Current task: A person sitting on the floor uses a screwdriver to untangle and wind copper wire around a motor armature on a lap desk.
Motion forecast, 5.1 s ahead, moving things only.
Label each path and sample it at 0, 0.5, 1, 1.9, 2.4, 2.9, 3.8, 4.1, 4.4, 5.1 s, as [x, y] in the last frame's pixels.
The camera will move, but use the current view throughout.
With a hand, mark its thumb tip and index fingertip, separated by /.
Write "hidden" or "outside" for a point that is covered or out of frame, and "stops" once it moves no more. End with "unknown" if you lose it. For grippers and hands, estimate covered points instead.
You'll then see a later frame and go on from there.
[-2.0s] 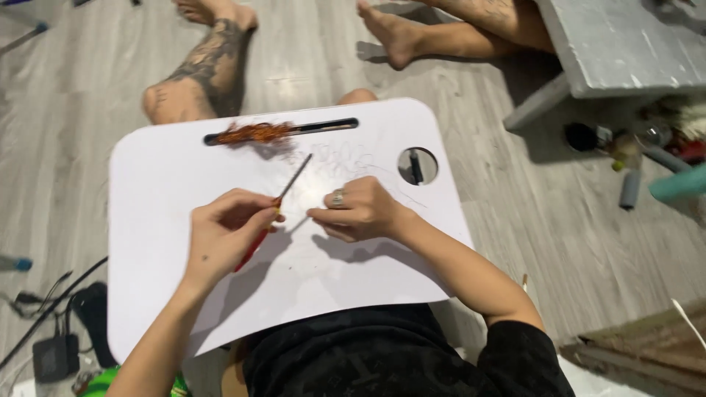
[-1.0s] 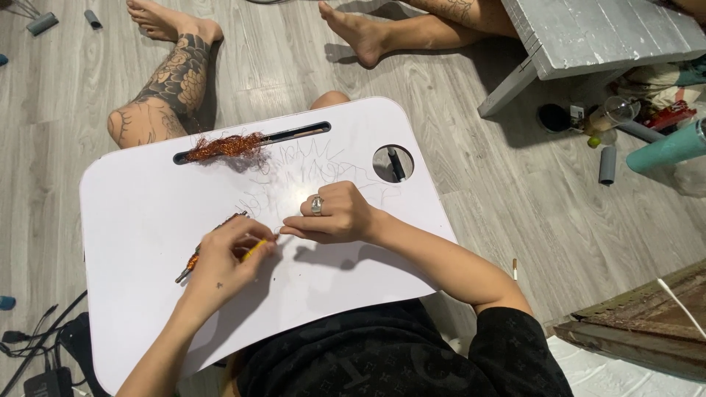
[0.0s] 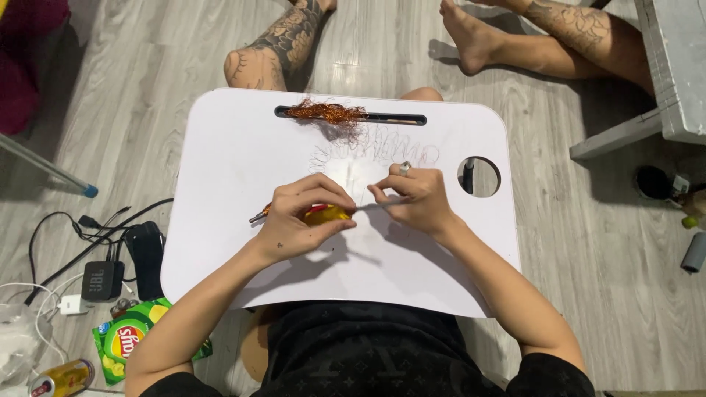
red and yellow screwdriver: [347, 211] [313, 166] [353, 235] [355, 209] [361, 221] [357, 214] [350, 189] [353, 193] stops
loose thin copper wire strand: [375, 152] [360, 165] [371, 149] [379, 139] [390, 153] [386, 152] [376, 146] stops
left hand: [352, 222]/[352, 209] [322, 173]/[314, 161] [355, 248]/[359, 234] [352, 221]/[359, 213] [363, 235]/[366, 226] [359, 227]/[361, 221] [353, 197]/[355, 190] [353, 207]/[355, 194] stops
right hand: [373, 185]/[380, 194] [353, 226]/[360, 232] [376, 184]/[380, 188] outside/[553, 384] unknown

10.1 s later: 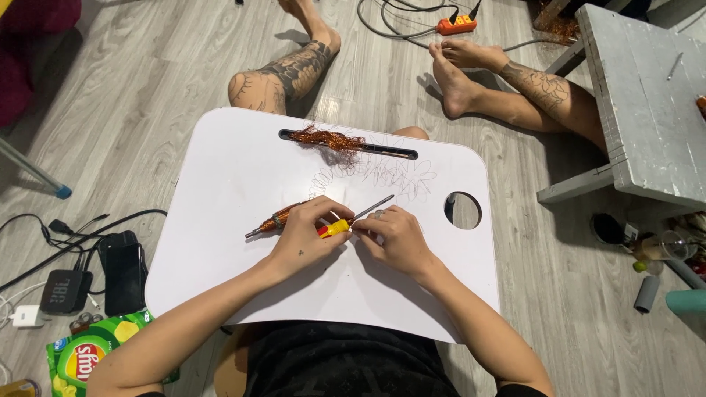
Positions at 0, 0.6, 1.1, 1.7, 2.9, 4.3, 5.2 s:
red and yellow screwdriver: [351, 222] [352, 222] [352, 221] [353, 220] [360, 238] [359, 237] [359, 230]
left hand: [348, 235]/[351, 214] [349, 235]/[351, 215] [349, 233]/[351, 214] [348, 222]/[355, 214] [360, 247]/[359, 235] [362, 248]/[363, 234] [360, 238]/[358, 222]

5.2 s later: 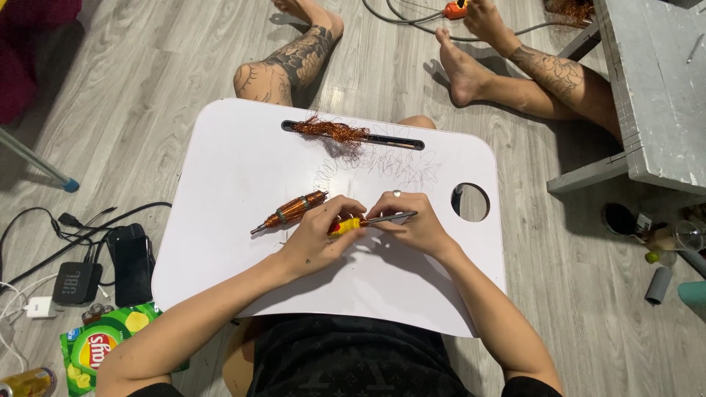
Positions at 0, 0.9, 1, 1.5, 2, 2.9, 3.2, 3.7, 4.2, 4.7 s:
red and yellow screwdriver: [363, 222] [355, 214] [355, 215] [361, 218] [360, 218] [360, 219] [361, 218] [365, 223] [367, 244] [355, 227]
left hand: [363, 230]/[361, 213] [362, 223]/[360, 209] [361, 222]/[359, 208] [368, 227]/[366, 213] [363, 227]/[364, 214] [359, 230]/[361, 214] [361, 230]/[363, 215] [361, 231]/[366, 219] [358, 253]/[356, 221] [357, 235]/[356, 230]
right hand: [366, 221]/[369, 219] [364, 223]/[364, 221] [363, 224]/[363, 223] [368, 224]/[364, 221] [366, 222]/[362, 219] [367, 220]/[365, 216] [368, 215]/[367, 212] [367, 212]/[369, 209] [369, 208]/[371, 211] [376, 211]/[375, 211]

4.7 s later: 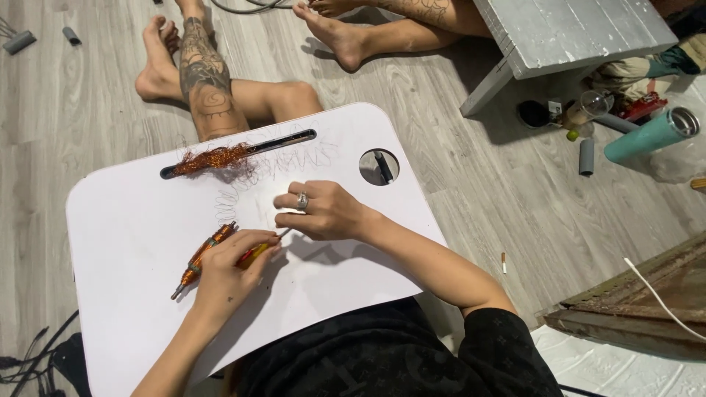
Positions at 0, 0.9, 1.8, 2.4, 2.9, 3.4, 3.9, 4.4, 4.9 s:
red and yellow screwdriver: [274, 240] [215, 213] [140, 201] [191, 202] [251, 225] [244, 226] [287, 257] [276, 256] [233, 228]
left hand: [279, 247]/[276, 242] [216, 215]/[214, 211] [133, 200]/[129, 199] [193, 213]/[190, 207] [247, 231]/[254, 234] [254, 239]/[242, 224] [281, 268]/[283, 250] [274, 265]/[278, 256] [230, 239]/[224, 218]
right hand: [276, 221]/[279, 219] [280, 216]/[280, 219] [277, 218]/[284, 221] [292, 231]/[261, 202] [266, 234]/[269, 219] [267, 231]/[259, 232] [275, 227]/[279, 225] [277, 228]/[283, 229] [274, 231]/[274, 235]

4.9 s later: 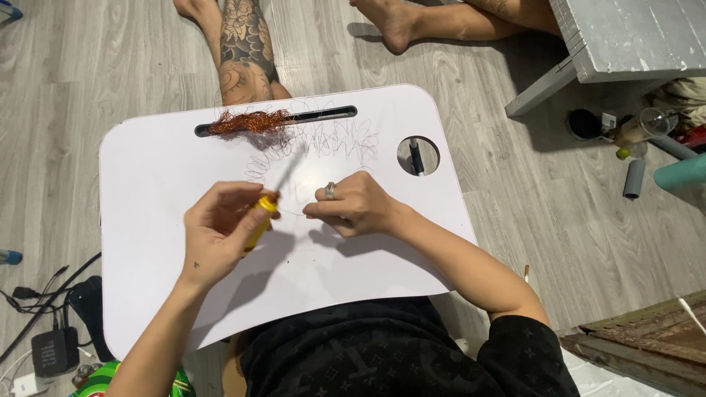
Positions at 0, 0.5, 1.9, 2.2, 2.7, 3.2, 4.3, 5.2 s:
red and yellow screwdriver: [271, 200] [315, 241] [311, 238] [301, 224] [290, 199] [319, 240] [295, 202] [298, 204]
left hand: [267, 210]/[263, 188] [308, 250]/[315, 228] [305, 251]/[314, 229] [296, 235]/[303, 221] [287, 209]/[286, 185] [312, 252]/[318, 213] [293, 214]/[299, 211] [297, 216]/[304, 212]
right hand: [309, 208]/[309, 212] [316, 202]/[319, 201] [316, 207]/[324, 203] [319, 207]/[314, 209] [319, 199]/[320, 208] [311, 206]/[325, 201] [324, 204]/[332, 206] [325, 203]/[332, 205]

